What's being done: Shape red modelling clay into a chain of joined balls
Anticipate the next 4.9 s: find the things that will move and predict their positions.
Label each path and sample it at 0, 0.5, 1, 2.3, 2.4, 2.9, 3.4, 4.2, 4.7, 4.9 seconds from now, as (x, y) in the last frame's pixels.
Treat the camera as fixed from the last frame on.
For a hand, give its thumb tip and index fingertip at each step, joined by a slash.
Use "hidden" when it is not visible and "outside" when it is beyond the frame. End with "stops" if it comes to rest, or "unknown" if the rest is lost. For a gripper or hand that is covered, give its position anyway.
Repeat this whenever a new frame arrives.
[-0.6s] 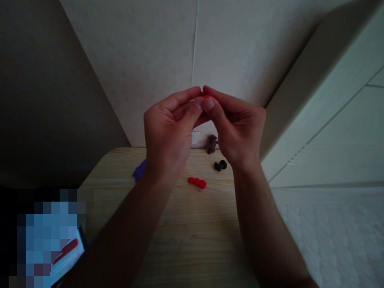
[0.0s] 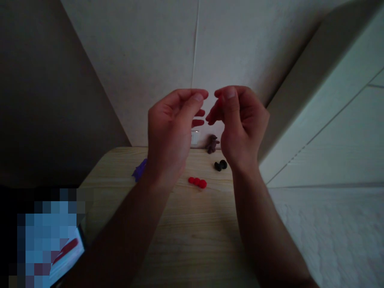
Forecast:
small red clay ball: (221, 97) (215, 101) (204, 98) (209, 100) (216, 96) (226, 97) (213, 139) (199, 183) (193, 187) (195, 188)
left hand: (205, 95)/(209, 97) (217, 99)/(212, 100) (215, 96)/(208, 93) (209, 93)/(202, 93) (203, 95)/(200, 94) (197, 105)/(197, 99) (187, 142)/(189, 139) (179, 163)/(183, 162) stops
right hand: (224, 89)/(216, 102) (206, 103)/(208, 98) (207, 105)/(204, 96) (206, 98)/(210, 98) (211, 96)/(217, 94) (234, 83)/(223, 99) (211, 115)/(211, 130) (199, 173)/(192, 186) (193, 180)/(186, 187) (193, 181)/(191, 188)

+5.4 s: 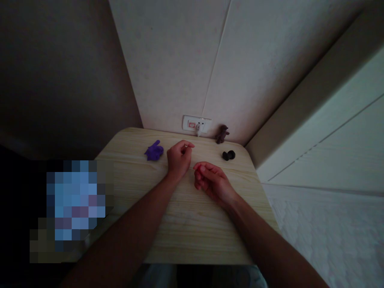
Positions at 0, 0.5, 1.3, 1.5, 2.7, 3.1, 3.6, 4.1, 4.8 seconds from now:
right hand: (200, 167)/(195, 169) (194, 170)/(195, 176) (196, 170)/(191, 172) (199, 165)/(195, 175) (197, 170)/(192, 170) (200, 166)/(199, 168) (198, 167)/(193, 169) (204, 165)/(205, 175) (202, 168)/(202, 178)

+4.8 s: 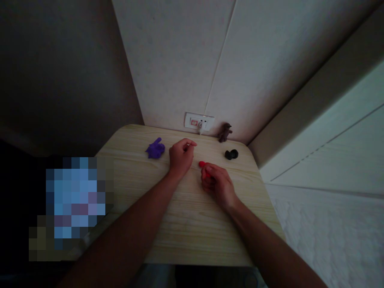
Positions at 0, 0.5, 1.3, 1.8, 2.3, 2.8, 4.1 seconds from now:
small red clay ball: (204, 170) (199, 174) (200, 171) (206, 174) (197, 173) (194, 179) (203, 172)
right hand: (205, 167)/(204, 177) (192, 177)/(192, 176) (198, 173)/(193, 175) (203, 165)/(207, 180) (191, 177)/(190, 175) (192, 175)/(192, 182) (200, 167)/(199, 171)

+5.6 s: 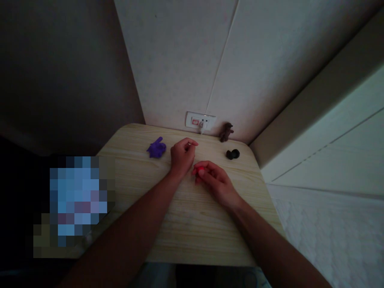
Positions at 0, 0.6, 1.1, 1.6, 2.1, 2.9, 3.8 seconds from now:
small red clay ball: (200, 170) (200, 172) (201, 175) (208, 171) (208, 167) (215, 168) (228, 153)
chain of red clay balls: (207, 165) (207, 165) (207, 165) (207, 165) (207, 165) (207, 165) (210, 153)
left hand: (193, 146)/(197, 146) (193, 146)/(197, 146) (193, 146)/(198, 146) (193, 146)/(198, 146) (193, 147)/(198, 146) (193, 146)/(197, 146) (209, 144)/(212, 145)
right hand: (199, 171)/(195, 168) (199, 172)/(189, 170) (192, 182)/(198, 178) (206, 166)/(203, 171) (210, 163)/(204, 163) (209, 169)/(210, 156) (220, 154)/(222, 147)

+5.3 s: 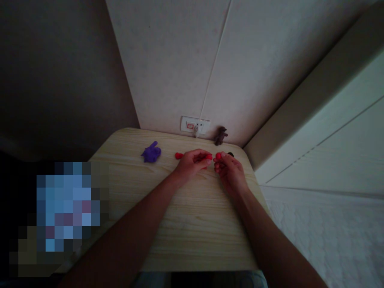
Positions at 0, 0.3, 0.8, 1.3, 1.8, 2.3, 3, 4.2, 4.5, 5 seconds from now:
right hand: (221, 152)/(217, 156) (218, 154)/(217, 158) stops

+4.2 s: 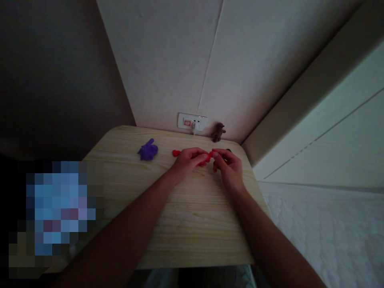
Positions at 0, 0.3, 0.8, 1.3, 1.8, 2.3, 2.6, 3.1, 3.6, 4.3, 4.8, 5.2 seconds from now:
right hand: (213, 152)/(212, 152) (212, 152)/(212, 153) (213, 152)/(213, 153) (211, 154)/(210, 156) (209, 155)/(209, 156) (208, 155)/(208, 157) (209, 155)/(209, 155) (209, 157)/(207, 153) (209, 160)/(208, 157) stops

